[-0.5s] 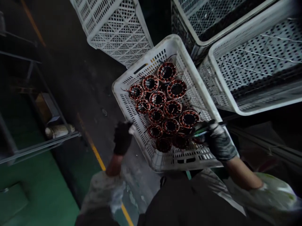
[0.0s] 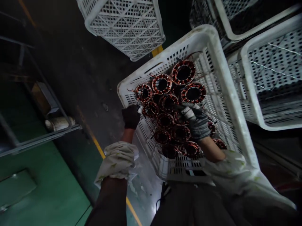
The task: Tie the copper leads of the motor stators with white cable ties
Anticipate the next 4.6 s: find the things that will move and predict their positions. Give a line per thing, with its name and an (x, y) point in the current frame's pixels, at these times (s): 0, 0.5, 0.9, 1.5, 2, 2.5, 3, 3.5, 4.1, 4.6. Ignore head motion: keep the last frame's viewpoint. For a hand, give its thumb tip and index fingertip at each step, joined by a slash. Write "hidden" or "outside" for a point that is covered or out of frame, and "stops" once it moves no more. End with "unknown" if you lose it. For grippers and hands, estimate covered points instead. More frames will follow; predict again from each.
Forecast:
green and black marker pen: (182, 109) (169, 98) (151, 95) (145, 97) (164, 86) (163, 88) (177, 81) (182, 77) (199, 99) (194, 96)
left hand: (140, 109)/(136, 111) (140, 109)/(138, 112) (139, 110)/(138, 112) (139, 110)/(137, 113) (138, 111)/(137, 112) (138, 107)/(134, 112) (137, 108)/(134, 113) (136, 107)/(133, 110) (134, 107)/(131, 106) (134, 106)/(132, 106)
right hand: (185, 107)/(183, 107) (177, 97)/(171, 98) (153, 89)/(153, 93) (144, 96)/(144, 95) (168, 84)/(165, 86) (162, 86)/(163, 86) (182, 79)/(179, 82) (184, 73)/(182, 75) (207, 96)/(202, 96) (197, 94)/(193, 95)

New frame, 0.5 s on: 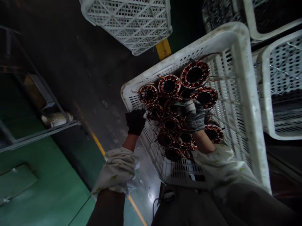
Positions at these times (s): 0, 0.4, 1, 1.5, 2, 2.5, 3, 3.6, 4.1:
green and black marker pen: (179, 104) (158, 98) (149, 98) (173, 89) (171, 89) (188, 85) (193, 79) (211, 106) (205, 101)
left hand: (145, 112)/(141, 114) (143, 113)/(142, 114) (144, 113)/(141, 115) (142, 113)/(140, 114) (142, 110)/(138, 115) (142, 111)/(137, 115) (140, 109)/(136, 113) (137, 109)/(135, 108) (139, 108)/(136, 107)
right hand: (189, 104)/(182, 104) (161, 92)/(159, 95) (149, 97)/(148, 96) (178, 87)/(174, 88) (169, 87)/(170, 88) (195, 83)/(189, 85) (196, 76)/(193, 76) (221, 103)/(214, 101) (209, 99)/(203, 99)

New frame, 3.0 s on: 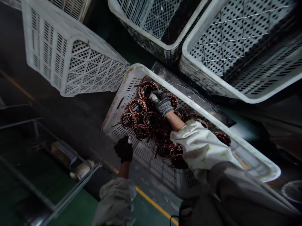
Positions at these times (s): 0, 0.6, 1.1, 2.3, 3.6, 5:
green and black marker pen: (150, 97) (173, 111) (170, 108) (155, 122) (164, 139) (175, 126)
right hand: (149, 95)/(150, 95) (177, 107)/(175, 105) (170, 106)/(169, 105) (154, 122)/(156, 120) (163, 138)/(166, 135) (175, 125)/(176, 123)

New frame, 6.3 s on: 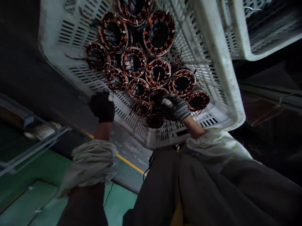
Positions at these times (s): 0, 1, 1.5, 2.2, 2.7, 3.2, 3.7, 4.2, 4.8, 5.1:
green and black marker pen: (161, 102) (159, 115) (159, 124) (176, 114) (175, 115) (178, 102) (183, 86) (198, 103) (196, 103) (207, 123)
left hand: (111, 92)/(105, 93) (113, 94)/(108, 94) (113, 93)/(108, 92) (113, 92)/(105, 94) (112, 94)/(102, 94) (110, 93)/(104, 97) (114, 92)/(111, 100) (111, 92)/(104, 95) stops
right hand: (163, 99)/(164, 98) (157, 114)/(157, 113) (158, 124)/(159, 119) (178, 114)/(179, 113) (176, 115)/(175, 113) unknown

